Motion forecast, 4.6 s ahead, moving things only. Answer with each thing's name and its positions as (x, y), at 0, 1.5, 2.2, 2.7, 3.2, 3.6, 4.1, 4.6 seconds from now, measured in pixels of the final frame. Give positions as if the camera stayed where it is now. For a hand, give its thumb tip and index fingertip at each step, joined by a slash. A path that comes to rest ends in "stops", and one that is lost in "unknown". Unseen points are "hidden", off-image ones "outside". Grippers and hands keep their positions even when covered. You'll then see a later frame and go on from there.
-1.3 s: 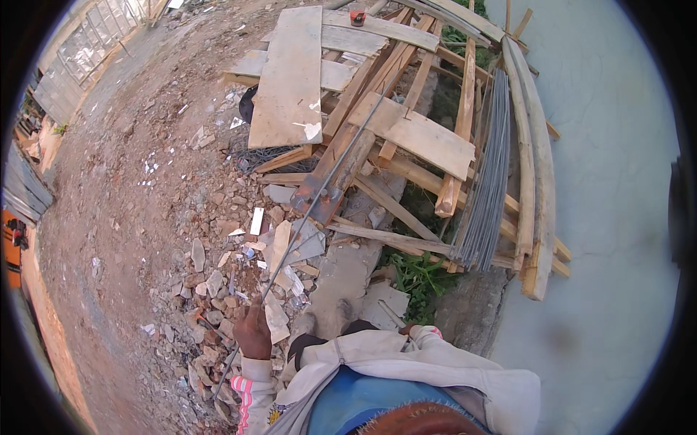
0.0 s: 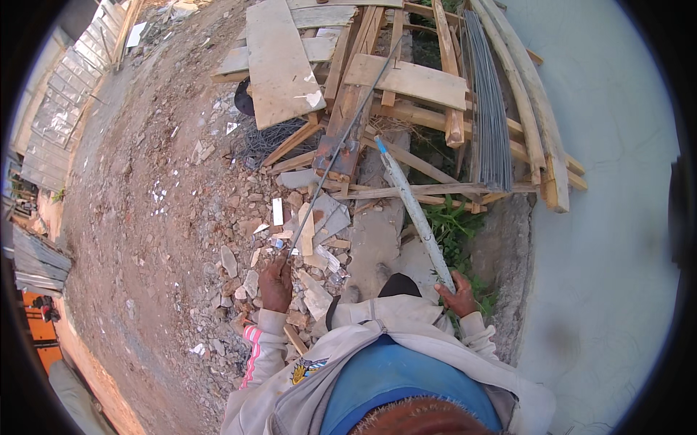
thin steel rebar rod: (330, 166) (321, 136) (322, 137) (326, 155) (328, 168) (326, 163) (331, 152) (328, 157)
long rebar bending lever with blue tip: (417, 215) (411, 213) (413, 211) (423, 180) (398, 227) (386, 229) (382, 233) (388, 236)
left hand: (287, 264)/(287, 254) (292, 289)/(289, 278) (293, 291)/(289, 282) (286, 277)/(284, 265) (274, 265)/(275, 254) (280, 259)/(280, 248) (280, 258)/(281, 251) (278, 250)/(280, 243)
right hand: (437, 286)/(445, 284) (450, 251)/(454, 246) (451, 248)/(456, 244) (462, 241)/(463, 243) (443, 290)/(446, 295) (419, 301)/(417, 308) (412, 299)/(414, 309) (420, 319)/(420, 323)

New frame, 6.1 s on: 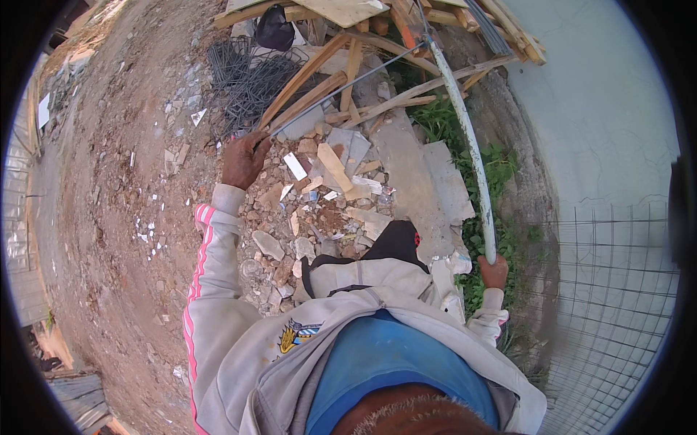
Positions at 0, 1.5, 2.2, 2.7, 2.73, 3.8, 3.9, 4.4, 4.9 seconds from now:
thin steel rebar rod: (424, 27) (409, 12) outside (412, 15) (406, 10) outside outside hidden outside
long rebar bending lever with blue tip: (472, 144) (434, 178) (371, 156) (378, 145) (381, 135) (481, 122) (483, 130) (480, 40) outside
left hand: (274, 143)/(271, 139) (237, 67)/(236, 69) (257, 17)/(253, 18) (258, 34)/(252, 36) (259, 33)/(254, 36) (278, 21)/(282, 22) (272, 6)/(277, 4) outside outside
right hand: (483, 258)/(490, 260) (374, 283)/(384, 294) (269, 230)/(274, 246) (299, 208)/(314, 228) (303, 199)/(320, 218) (373, 174)/(384, 185) (373, 159)/(384, 170) (385, 54)/(386, 70) outside

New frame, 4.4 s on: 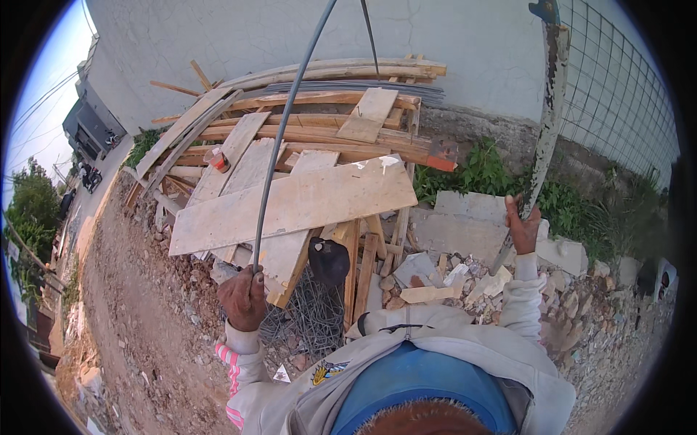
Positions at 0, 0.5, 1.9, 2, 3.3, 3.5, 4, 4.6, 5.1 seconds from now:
thin steel rebar rod: (327, 13) (395, 29) (438, 140) (439, 140) (426, 154) stops
long rebar bending lever with blue tip: (548, 136) (516, 102) (493, 157) (494, 158) (496, 169) (501, 162) (491, 153) (494, 157) (498, 160)
left hand: (257, 273)/(255, 269) (261, 292)/(259, 292) (381, 203)/(375, 202) (387, 193)/(381, 192) (402, 160)/(399, 155) (404, 157)/(401, 154) stops
right hand: (508, 196)/(512, 204) (497, 127)/(497, 128) (494, 176)/(500, 180) (494, 176)/(500, 181) (532, 172)/(536, 168) (527, 159)/(529, 153) (514, 141)/(513, 135) (517, 147)/(514, 140) (523, 155)/(521, 148)

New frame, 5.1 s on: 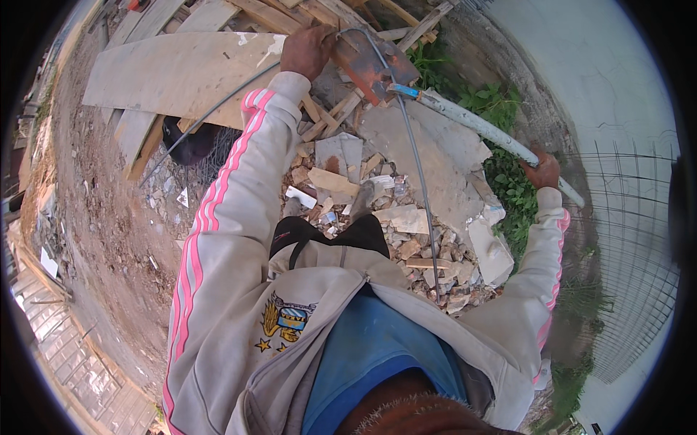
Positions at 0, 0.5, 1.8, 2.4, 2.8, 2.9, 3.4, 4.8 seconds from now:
thin steel rebar rod: (380, 54) (391, 42) (393, 46) stops
long rebar bending lever with blue tip: (490, 132) (474, 162) (426, 200) (435, 201) (440, 198) (438, 200) (432, 201) (414, 217)
left hand: (334, 38)/(333, 32) (345, 29)/(345, 22) (343, 40)/(350, 28) (345, 40)/(352, 31) (344, 40)/(351, 32) (344, 40)/(351, 32) (344, 40)/(352, 33) (350, 40)/(354, 35)
right hand: (522, 161)/(529, 152) (481, 227)/(492, 223) (408, 267)/(426, 266) (420, 269)/(437, 268) (420, 268)/(437, 268) (419, 267)/(436, 267) (404, 268)/(418, 267) (380, 284)/(391, 290)

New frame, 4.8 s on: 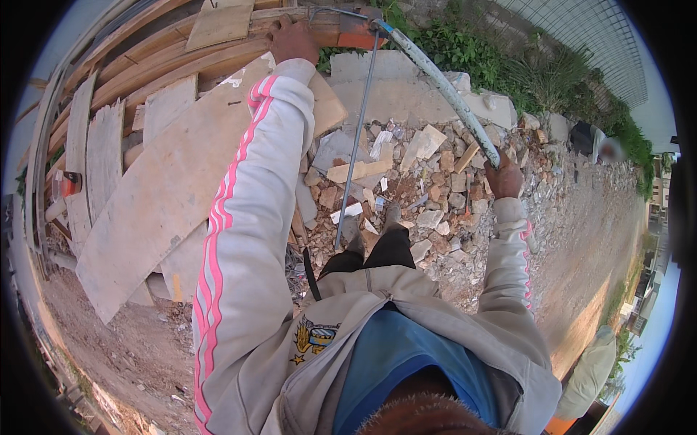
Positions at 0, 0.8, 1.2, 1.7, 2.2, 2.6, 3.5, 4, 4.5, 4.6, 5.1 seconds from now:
thin steel rebar rod: (344, 12) (351, 12) (344, 14) (337, 12) (344, 14) (337, 10) (448, 22) outside hidden hidden hidden
long rebar bending lever with blue tip: (456, 102) (451, 109) (454, 111) (443, 112) (446, 121) (452, 114) (481, 104) (522, 96) (543, 86) (535, 80) (503, 77)
left hand: (307, 32)/(302, 28) (307, 30)/(301, 28) (307, 30)/(299, 25) (298, 30)/(292, 26) (304, 29)/(300, 26) (302, 31)/(294, 28) outside unknown
right hand: (488, 161)/(497, 156) (477, 177)/(486, 168) (479, 167)/(488, 158) (466, 168)/(473, 159) (466, 177)/(475, 170) (478, 167)/(486, 158) (466, 184)/(466, 173) (482, 167)/(482, 168) (500, 156)/(498, 160) (498, 156)/(496, 160) (490, 154)/(493, 152)

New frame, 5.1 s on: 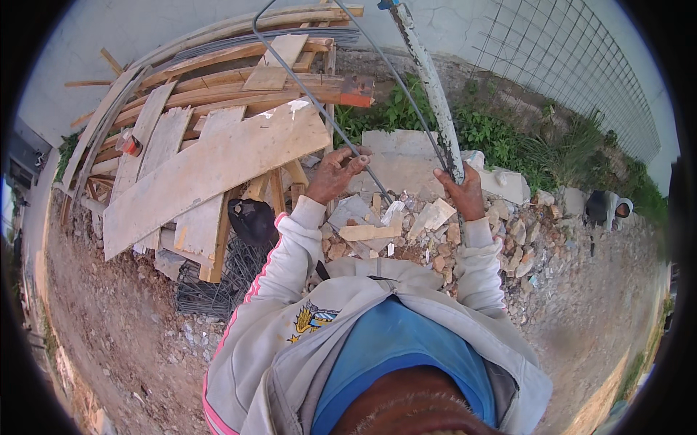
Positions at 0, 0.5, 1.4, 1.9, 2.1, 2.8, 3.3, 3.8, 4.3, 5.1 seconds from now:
thin steel rebar rod: (270, 4) (210, 97) (367, 66) (374, 64) (378, 60) (374, 61) (372, 61) (368, 67) (355, 101) (220, 107)
long rebar bending lever with blue tip: (441, 109) (416, 93) (490, 55) (429, 11) outside outside outside outside outside (421, 31)
left hand: (360, 158)/(358, 157) (379, 128)/(390, 114) outside (315, 9)/(318, 12) (318, 8)/(320, 11) (343, 22)/(333, 23) (339, 25)/(326, 24) (349, 92)/(340, 93) (307, 113)/(311, 114) (218, 77)/(225, 85)
right hand: (437, 171)/(444, 173) (446, 159)/(461, 149) (460, 92)/(466, 100) (419, 34)/(426, 39) outside outside outside outside outside (436, 72)/(443, 63)

